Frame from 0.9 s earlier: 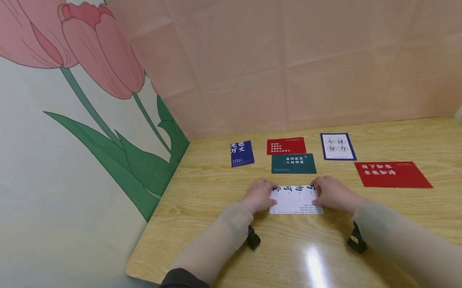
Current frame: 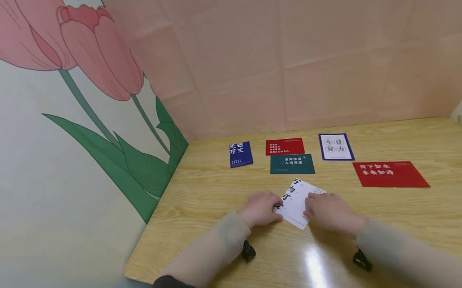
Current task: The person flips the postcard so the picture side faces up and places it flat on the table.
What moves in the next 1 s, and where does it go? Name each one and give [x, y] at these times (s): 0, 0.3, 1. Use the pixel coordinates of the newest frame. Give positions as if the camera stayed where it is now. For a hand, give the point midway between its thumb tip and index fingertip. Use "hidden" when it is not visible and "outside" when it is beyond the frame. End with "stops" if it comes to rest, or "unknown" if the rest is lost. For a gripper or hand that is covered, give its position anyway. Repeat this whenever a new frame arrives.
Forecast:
left hand: [293, 212] [303, 216] unknown

